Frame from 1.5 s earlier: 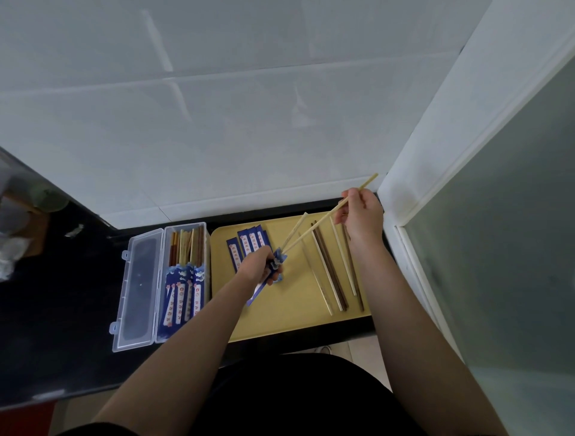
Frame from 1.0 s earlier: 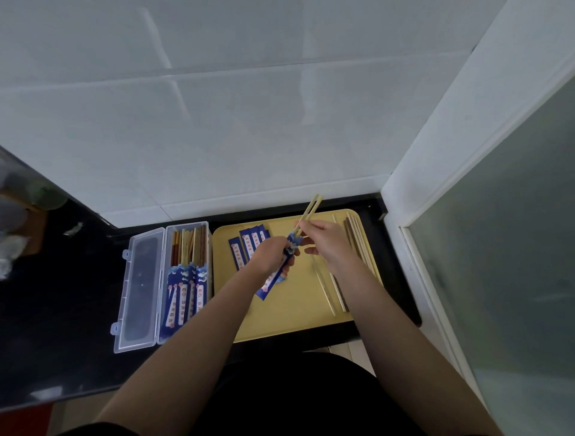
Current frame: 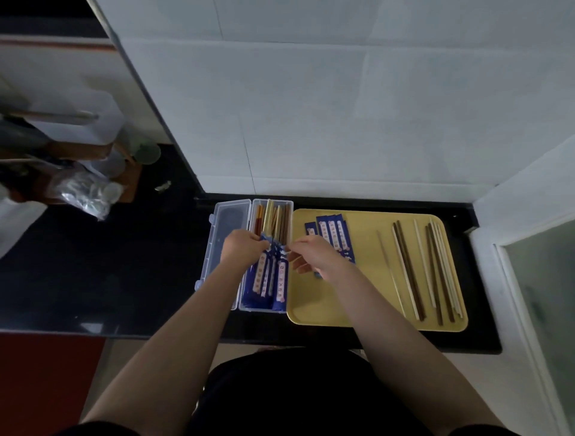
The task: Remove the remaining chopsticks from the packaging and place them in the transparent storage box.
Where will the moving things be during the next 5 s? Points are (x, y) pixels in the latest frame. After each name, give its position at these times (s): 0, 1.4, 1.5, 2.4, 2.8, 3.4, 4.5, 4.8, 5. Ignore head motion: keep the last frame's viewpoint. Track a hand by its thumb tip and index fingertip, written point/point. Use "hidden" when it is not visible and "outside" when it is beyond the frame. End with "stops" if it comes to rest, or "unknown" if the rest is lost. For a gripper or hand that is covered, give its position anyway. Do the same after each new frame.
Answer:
blue paper chopstick sleeve: (311, 231) (317, 252) (322, 247) (330, 279) (345, 269) (344, 269) (354, 283) stops
light bamboo chopstick: (391, 272) (391, 272) (391, 272) (387, 266) (401, 245) (439, 215) (384, 242) stops
light bamboo chopstick: (406, 274) (406, 274) (406, 274) (406, 274) (406, 274) (406, 274) (408, 265) (398, 267) (396, 264)
left hand: (265, 241)/(262, 250) (319, 240)/(319, 234) (327, 243)/(329, 237) (369, 240)/(368, 257) (370, 236)/(381, 250) (373, 241)/(381, 254) (382, 263)/(387, 264) stops
right hand: (289, 246)/(286, 250) (354, 266)/(361, 262) (361, 265)/(363, 266) (387, 276)/(390, 278) (404, 245)/(398, 235) (452, 207)/(442, 209) (409, 282)/(409, 279) (407, 286)/(409, 287) (395, 286)/(400, 285)

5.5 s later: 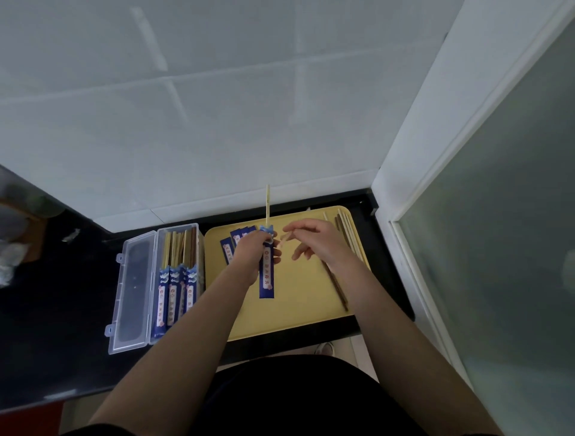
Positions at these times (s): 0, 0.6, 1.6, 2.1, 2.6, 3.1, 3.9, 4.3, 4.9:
blue paper chopstick sleeve: (267, 263) (258, 251) (260, 270) (196, 290) (176, 304) hidden hidden hidden hidden
blue paper chopstick sleeve: (228, 253) (228, 253) (228, 253) (228, 253) (228, 253) (228, 253) (240, 261) (283, 257) (301, 268)
light bamboo chopstick: (268, 216) (273, 220) (289, 217) (200, 238) (178, 255) hidden hidden hidden hidden
light bamboo chopstick: (291, 233) (305, 197) (293, 217) (199, 238) (175, 255) hidden hidden hidden hidden
left hand: (269, 238)/(276, 238) (254, 248)/(264, 252) (270, 239)/(278, 250) (202, 252)/(203, 255) (179, 276)/(176, 267) (181, 265)/(185, 266) (223, 260)/(228, 260) (285, 260)/(283, 252) (301, 244)/(315, 254)
right hand: (291, 233)/(284, 230) (323, 176)/(308, 187) (275, 225)/(291, 213) (228, 259)/(225, 262) (213, 278)/(210, 281) (236, 276)/(251, 264) (248, 278)/(250, 276) (293, 251)/(294, 262) (335, 270)/(338, 273)

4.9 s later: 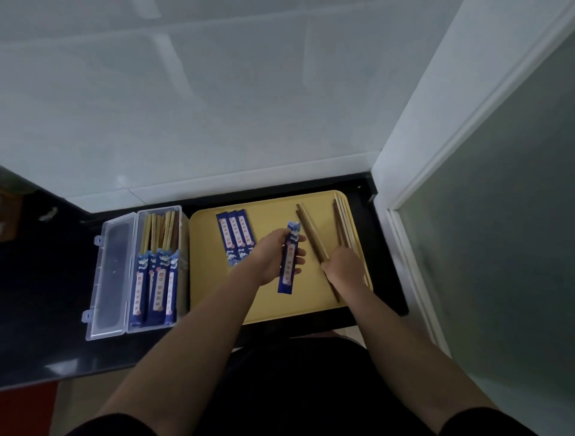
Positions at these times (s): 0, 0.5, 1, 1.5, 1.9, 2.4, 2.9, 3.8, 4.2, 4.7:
blue paper chopstick sleeve: (289, 258) (283, 243) (270, 249) (273, 243) (287, 256) (294, 262) (303, 263) (281, 273) (272, 270) (264, 253)
light bamboo chopstick: (319, 241) (306, 223) (322, 206) (337, 185) (316, 206) (293, 216) (303, 218) (281, 225) (273, 222) (273, 204)
light bamboo chopstick: hidden hidden hidden hidden hidden (346, 224) (319, 237) (310, 236) (304, 244) (294, 203)
dark brown chopstick: (317, 253) (317, 253) (317, 253) (317, 253) (317, 253) (317, 253) (316, 255) (306, 256) stops
dark brown chopstick: (321, 253) (321, 253) (321, 253) (321, 253) (321, 253) (321, 253) (316, 256) (308, 252) (313, 254) (313, 254)
left hand: (290, 233)/(305, 244) (285, 212)/(296, 230) (275, 222)/(281, 238) (269, 228)/(275, 249) (303, 220)/(303, 239) (299, 240)/(299, 244) (307, 244)/(310, 244) (286, 251)/(289, 251) (276, 248)/(280, 248) (272, 229)/(275, 231)
right hand: (326, 260)/(330, 264) (313, 243)/(305, 232) (328, 174)/(321, 182) (369, 163)/(352, 166) (323, 198)/(309, 202) (352, 251)/(354, 247) (322, 255)/(331, 256) (309, 257)/(312, 256) (305, 258)/(309, 260) (285, 209)/(281, 208)

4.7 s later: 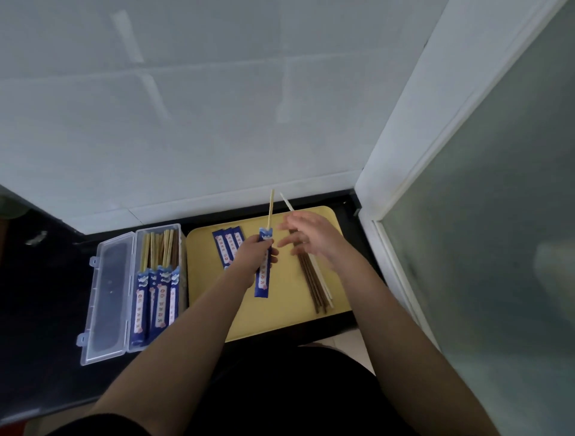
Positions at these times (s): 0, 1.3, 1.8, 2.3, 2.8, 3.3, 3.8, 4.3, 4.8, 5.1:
blue paper chopstick sleeve: (263, 264) (201, 271) (191, 273) (150, 302) hidden hidden hidden hidden hidden hidden
blue paper chopstick sleeve: (231, 245) (231, 245) (231, 245) (231, 245) (231, 245) (229, 252) (228, 252) (246, 239) (263, 272) (260, 276)
light bamboo chopstick: (270, 218) (225, 214) (216, 214) (159, 254) hidden hidden hidden hidden hidden hidden
light bamboo chopstick: (293, 214) (227, 215) (222, 214) (162, 254) hidden hidden hidden hidden hidden hidden
light bamboo chopstick: (320, 274) (320, 274) (320, 274) (320, 274) (320, 274) (320, 274) (320, 274) (320, 274) (307, 254) (301, 262)
left hand: (270, 241)/(273, 242) (207, 243)/(211, 252) (203, 240)/(207, 248) (155, 267)/(151, 270) (173, 274)/(167, 267) (172, 268)/(166, 268) (213, 273)/(215, 260) (247, 258)/(255, 234) (267, 252)/(271, 252) (265, 245)/(271, 257)
right hand: (285, 219)/(281, 219) (222, 215)/(218, 222) (215, 218)/(214, 226) (219, 268)/(216, 269) (230, 274)/(248, 263) (247, 275)/(251, 271) (235, 270)/(246, 262) (265, 255)/(267, 259) (309, 269)/(317, 268) (301, 269)/(307, 274)

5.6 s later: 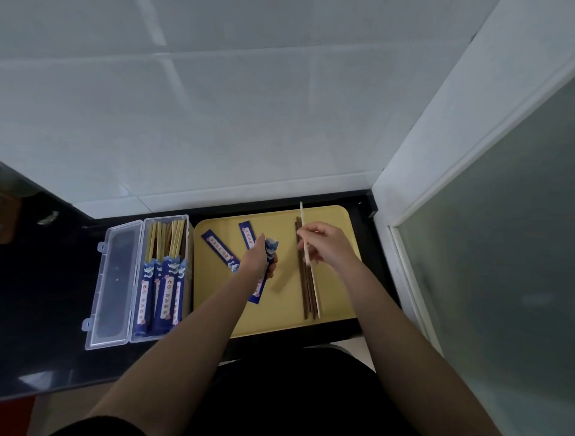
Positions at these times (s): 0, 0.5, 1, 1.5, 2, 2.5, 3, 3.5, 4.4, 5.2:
blue paper chopstick sleeve: (262, 274) (249, 264) (248, 268) (259, 275) (266, 279) (256, 278) (226, 284) (205, 290) (151, 303) hidden
blue paper chopstick sleeve: (220, 250) (220, 250) (220, 250) (220, 250) (220, 250) (220, 250) (220, 250) (220, 250) (214, 247) (234, 262)
light bamboo chopstick: (305, 235) (302, 204) (295, 209) (276, 224) (280, 232) (269, 227) (258, 228) (243, 223) hidden hidden
light bamboo chopstick: (314, 279) (314, 279) (314, 279) (314, 279) (310, 273) (301, 217) (288, 207) (238, 227) hidden hidden
left hand: (263, 235)/(276, 258) (246, 245)/(257, 267) (249, 252)/(258, 266) (270, 246)/(274, 249) (275, 255)/(277, 256) (266, 251)/(267, 246) (241, 256)/(249, 261) (227, 248)/(236, 260) (167, 266)/(164, 256) (190, 265)/(193, 253)
right hand: (302, 235)/(298, 232) (312, 195)/(301, 198) (306, 200)/(294, 201) (315, 264)/(314, 266) (311, 278)/(313, 280) (303, 223)/(299, 220) (303, 193)/(297, 202) (231, 239)/(231, 242) (210, 271)/(211, 265) (246, 279)/(251, 266)

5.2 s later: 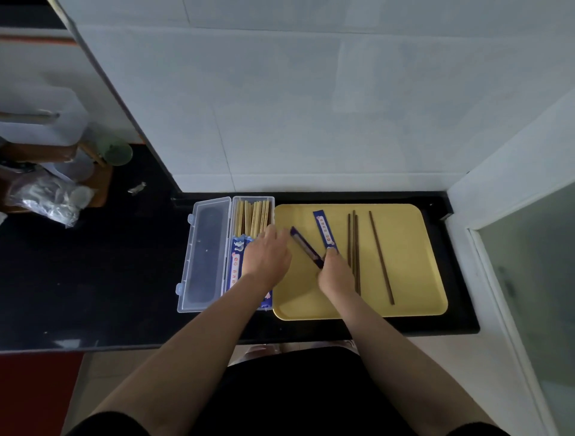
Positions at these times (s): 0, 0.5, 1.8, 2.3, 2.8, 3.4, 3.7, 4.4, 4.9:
blue paper chopstick sleeve: (307, 248) (328, 242) (322, 247) (325, 247) (318, 268) (309, 269) (306, 267) (305, 264) (306, 256)
dark brown chopstick: (382, 258) (393, 245) (435, 196) (400, 215) (363, 221) (344, 221) (351, 218) (361, 224) (355, 200)
dark brown chopstick: (357, 253) (357, 253) (357, 253) (357, 253) (358, 262) (359, 254) (368, 206) (381, 201) (344, 202)
left hand: (284, 242)/(284, 232) (331, 244)/(330, 253) (323, 235)/(331, 253) (331, 230)/(337, 250) (335, 243)/(335, 249) (323, 249)/(322, 249) (315, 247)/(326, 251) (315, 248)/(322, 253) (321, 234)/(325, 240)
right hand: (324, 265)/(327, 253) (377, 250)/(374, 249) (415, 180)/(401, 188) (374, 204)/(363, 214) (366, 269)/(364, 269) (359, 262)/(357, 255) (369, 213)/(367, 209) (403, 182)/(387, 191) (343, 206)/(328, 215)

